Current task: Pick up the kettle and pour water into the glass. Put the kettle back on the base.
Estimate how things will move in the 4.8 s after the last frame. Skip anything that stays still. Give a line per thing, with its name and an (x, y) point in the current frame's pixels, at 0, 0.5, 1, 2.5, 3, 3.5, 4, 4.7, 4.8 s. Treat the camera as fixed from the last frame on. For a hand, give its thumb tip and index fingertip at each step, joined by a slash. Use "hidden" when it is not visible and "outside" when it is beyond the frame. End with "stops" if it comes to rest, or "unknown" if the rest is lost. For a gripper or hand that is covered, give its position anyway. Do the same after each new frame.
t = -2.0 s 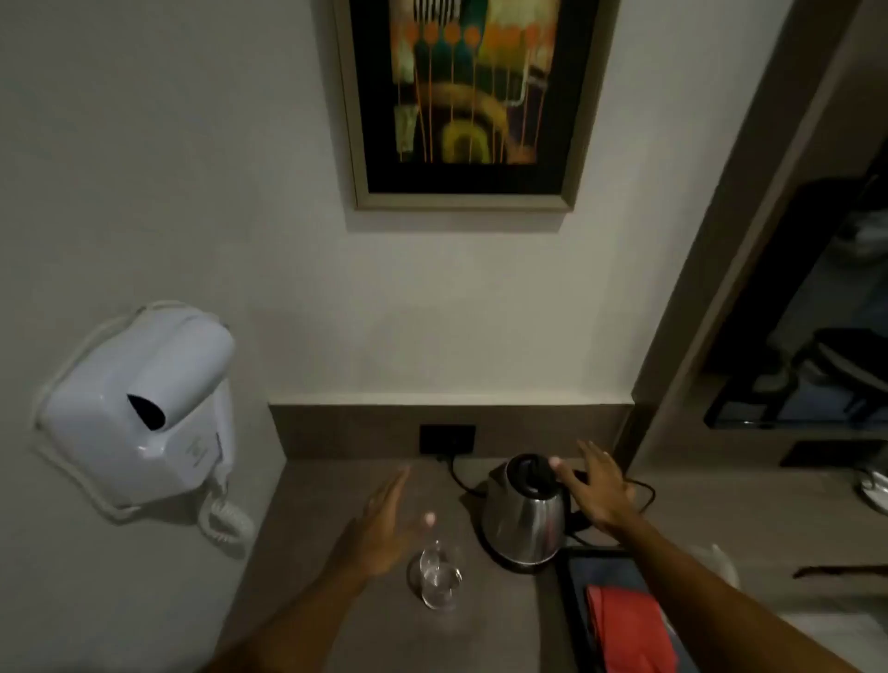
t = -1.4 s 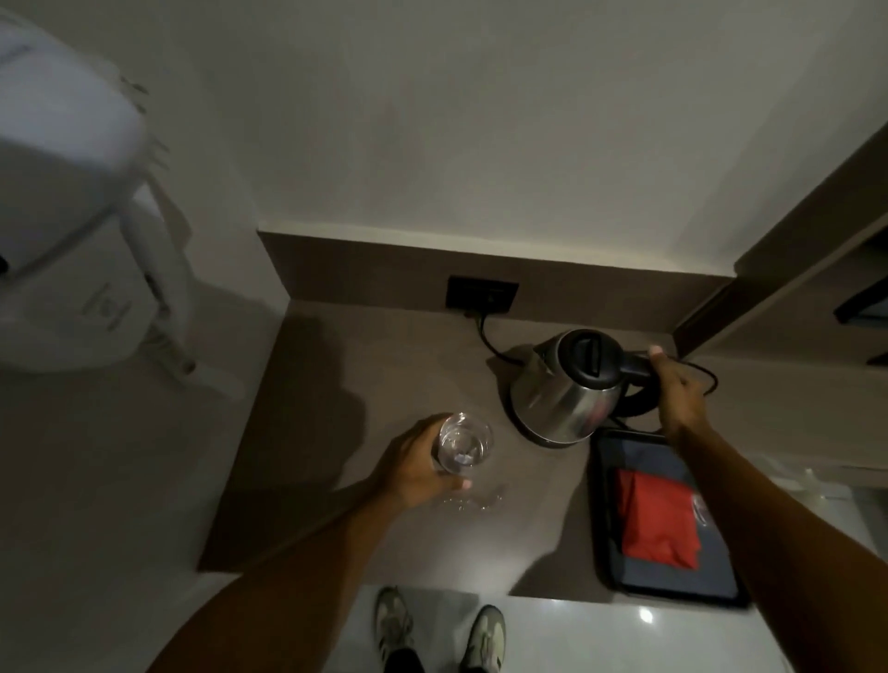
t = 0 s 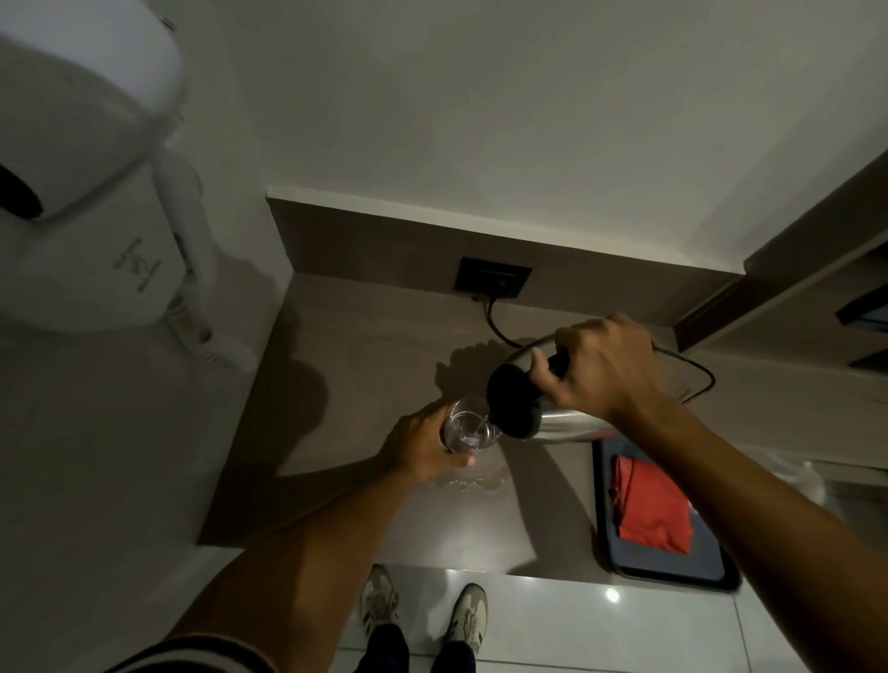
steel electric kettle with black handle: (552, 393) (570, 393) (580, 387) (604, 379) (607, 375) (582, 391) (592, 369) (578, 375) (580, 377)
right hand: (534, 341)/(571, 369) (526, 337)/(573, 364) (523, 323)/(575, 354) (528, 305)/(590, 330) (533, 307)/(595, 332) (544, 326)/(590, 359) (663, 315)/(649, 346) (663, 352)/(650, 368) (666, 355)/(652, 372)

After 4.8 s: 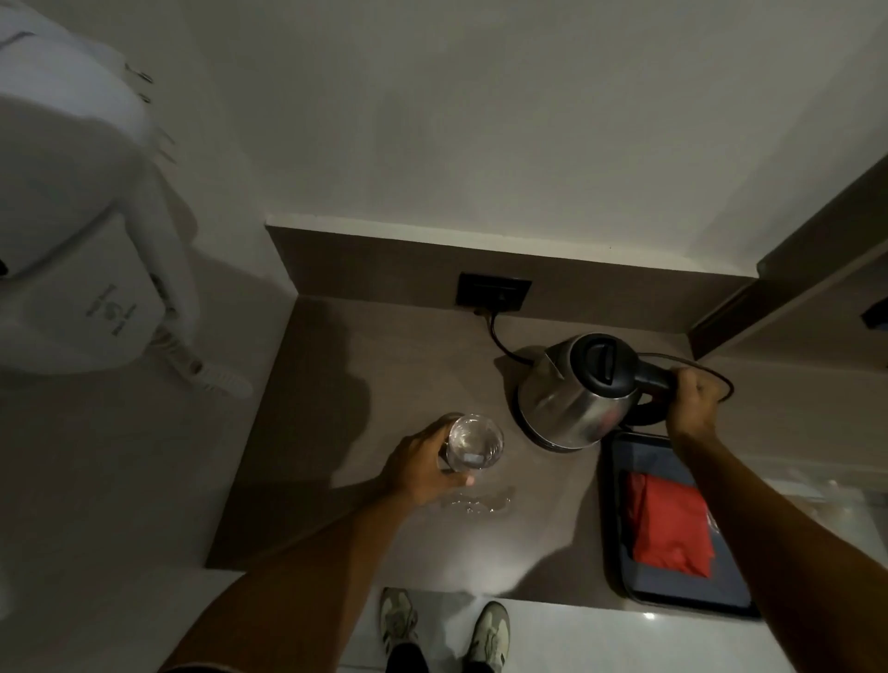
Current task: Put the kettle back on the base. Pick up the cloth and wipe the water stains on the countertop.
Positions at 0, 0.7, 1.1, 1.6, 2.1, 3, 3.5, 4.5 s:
red cloth: (670, 523) (658, 502) (656, 497) (519, 497) (458, 505) (421, 513) (390, 482) (493, 481)
left hand: (479, 482)/(463, 415) (478, 484)/(465, 418) (476, 485)/(466, 419) (397, 519)/(372, 454) (380, 533)/(355, 470) (372, 538)/(355, 471) (367, 531)/(353, 466) (365, 533)/(351, 470)
right hand: (674, 367)/(659, 385) (633, 505)/(677, 480) (647, 515)/(671, 487) (522, 529)/(532, 481) (447, 522)/(473, 495) (414, 531)/(442, 510) (386, 510)/(411, 471) (489, 501)/(513, 470)

